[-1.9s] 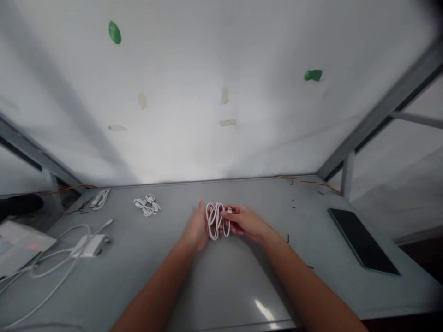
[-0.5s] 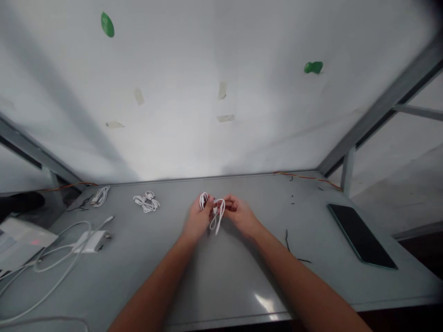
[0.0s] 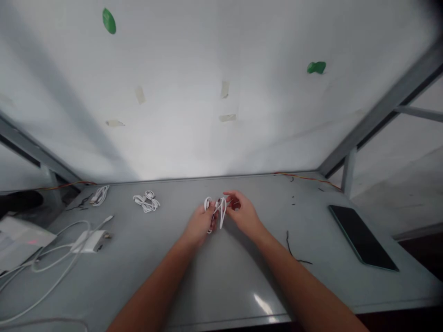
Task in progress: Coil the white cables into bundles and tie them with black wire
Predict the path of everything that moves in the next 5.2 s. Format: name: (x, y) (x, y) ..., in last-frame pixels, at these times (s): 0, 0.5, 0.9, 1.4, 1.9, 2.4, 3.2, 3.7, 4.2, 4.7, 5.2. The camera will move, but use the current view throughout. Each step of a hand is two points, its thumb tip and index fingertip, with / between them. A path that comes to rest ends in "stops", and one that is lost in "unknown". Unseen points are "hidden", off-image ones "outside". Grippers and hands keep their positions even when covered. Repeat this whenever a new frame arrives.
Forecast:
white cable: (216, 210) (216, 209) (216, 202) (214, 201) (215, 203) (222, 209) (221, 205) (231, 208) (220, 204) (211, 196) (214, 201)
black wire tie: (291, 253) (291, 253) (291, 253) (291, 253) (291, 253) (291, 253) (291, 253) (291, 253) (292, 253) (280, 243) (269, 234)
left hand: (218, 199)/(217, 212) (224, 202)/(219, 209) (208, 194)/(209, 205) (203, 190)/(205, 197) (218, 201)/(214, 197) (228, 216)/(221, 203) (208, 195)/(215, 199) (229, 204)/(230, 207) (213, 197)/(215, 208) (204, 194)/(209, 201) (207, 195)/(212, 199)
right hand: (220, 205)/(224, 195) (215, 208)/(219, 206) (225, 200)/(230, 198) (233, 195)/(230, 192) (222, 203)/(219, 197) (224, 196)/(222, 206) (227, 194)/(224, 202) (232, 194)/(235, 200) (294, 255)/(294, 257) (226, 192)/(231, 195) (220, 193)/(224, 196)

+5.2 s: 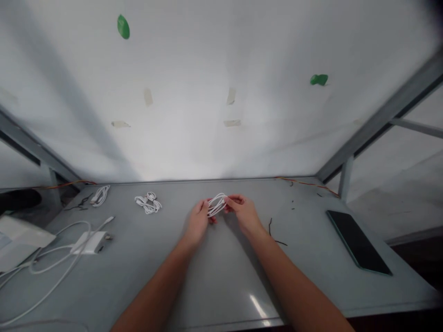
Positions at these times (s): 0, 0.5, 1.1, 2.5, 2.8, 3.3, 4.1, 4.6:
white cable: (217, 205) (217, 206) (218, 206) (216, 204) (213, 207) (213, 205) (222, 210) (225, 210)
left hand: (210, 198)/(214, 202) (211, 200)/(215, 207) (221, 204)/(217, 200) (213, 207)/(216, 203) unknown
right hand: (223, 197)/(226, 199) (221, 199)/(224, 194) (226, 196)/(228, 200) (224, 197)/(225, 200) (222, 201)/(222, 203) (220, 206)/(223, 207) (225, 194)/(226, 206) (228, 194)/(229, 204)

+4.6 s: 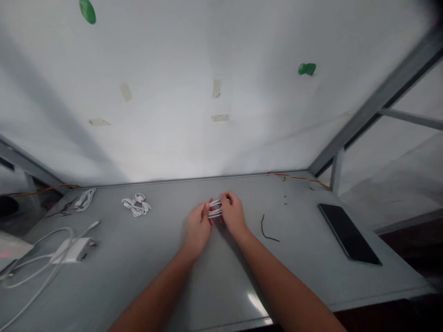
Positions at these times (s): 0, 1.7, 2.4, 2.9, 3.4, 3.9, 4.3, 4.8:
white cable: (215, 208) (202, 198) (204, 207) (201, 209) (211, 206) (207, 205) (205, 213) (212, 199)
black wire tie: (264, 234) (192, 195) (200, 210) (203, 208) (211, 207) (206, 206) (202, 203) (197, 201)
left hand: (209, 202)/(214, 200) (192, 199)/(198, 209) (199, 205)/(207, 207) (202, 213)/(209, 204) (206, 213)/(214, 206) (204, 206)/(207, 203) (206, 213)/(209, 211) (205, 214)/(215, 202)
right hand: (219, 192)/(220, 202) (206, 209)/(198, 210) (208, 208)/(198, 211) (210, 205)/(202, 209) (211, 205)/(215, 211) (211, 202)/(209, 202) (210, 209)/(205, 213) (209, 208)/(215, 210)

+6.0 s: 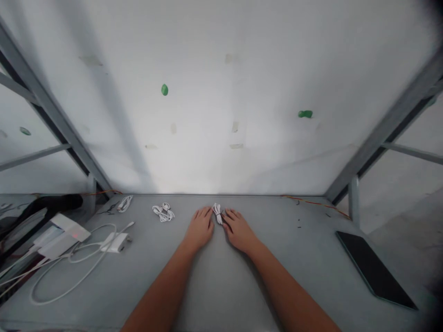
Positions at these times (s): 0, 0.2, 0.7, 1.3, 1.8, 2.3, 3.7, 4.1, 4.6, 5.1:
black wire tie: (218, 215) (218, 215) (218, 215) (218, 215) (218, 215) hidden (223, 214) (225, 215) (228, 216) (224, 216)
left hand: (210, 220)/(214, 209) (206, 218)/(207, 208) (205, 217)/(205, 208) (205, 217)/(205, 208) (205, 217)/(205, 208) (222, 219)/(221, 207) (219, 220)/(220, 222) (219, 221)/(223, 225) (224, 215)/(220, 205) (227, 216)/(227, 216)
right hand: (225, 224)/(221, 215) (230, 220)/(227, 211) (231, 218)/(232, 207) (230, 218)/(231, 207) (230, 218)/(231, 207) (230, 218)/(231, 208) (225, 217)/(223, 215) (227, 216)/(226, 217) (230, 215)/(230, 219) (226, 216)/(226, 220)

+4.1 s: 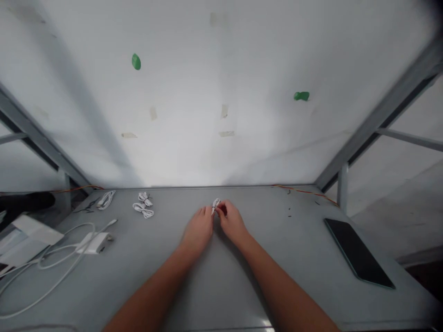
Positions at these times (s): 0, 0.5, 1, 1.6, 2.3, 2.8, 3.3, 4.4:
white cable: (215, 207) (215, 210) (207, 209) (205, 213) (198, 209) (216, 218) (256, 200) (264, 204)
white cable: (145, 198) (145, 198) (145, 198) (145, 198) (145, 198) (145, 198) (146, 195) (213, 206)
black wire tie: (215, 208) (217, 210) (213, 210) (212, 213) (232, 233) (230, 239) stops
left hand: (209, 215)/(213, 217) (213, 208)/(210, 199) (216, 210)/(217, 209) (208, 200)/(210, 211) (195, 198)/(206, 209) (206, 208)/(209, 218) (151, 202)/(153, 198) (214, 217)/(219, 212)
right hand: (218, 208)/(216, 210) (220, 208)/(220, 212) (216, 210)/(216, 213) (217, 216)/(213, 217) (243, 227)/(244, 229) (218, 204)/(218, 210) (253, 197)/(252, 197) (215, 208)/(220, 215)

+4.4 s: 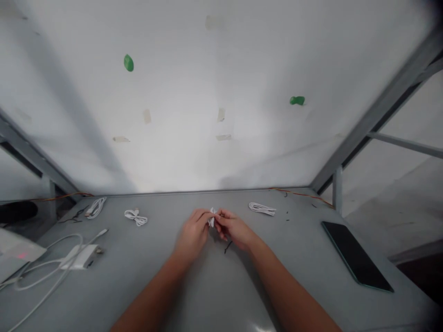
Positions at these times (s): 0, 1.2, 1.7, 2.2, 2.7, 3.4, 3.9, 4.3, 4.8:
white cable: (212, 218) (197, 225) (185, 218) (202, 226) (256, 210) stops
white cable: (136, 218) (136, 218) (136, 218) (136, 218) (164, 216) (209, 212) (211, 213) stops
black wire tie: (214, 216) (223, 221) (245, 249) (245, 242) stops
left hand: (211, 224)/(216, 219) (202, 218)/(205, 214) (190, 206)/(193, 208) (186, 209)/(188, 216) unknown
right hand: (213, 214)/(217, 222) (232, 224)/(231, 230) (261, 248)/(260, 251) (208, 218)/(207, 216) (243, 208)/(242, 204) (209, 224)/(209, 222) (212, 224)/(211, 223) (214, 222)/(212, 228) (214, 221)/(212, 224)

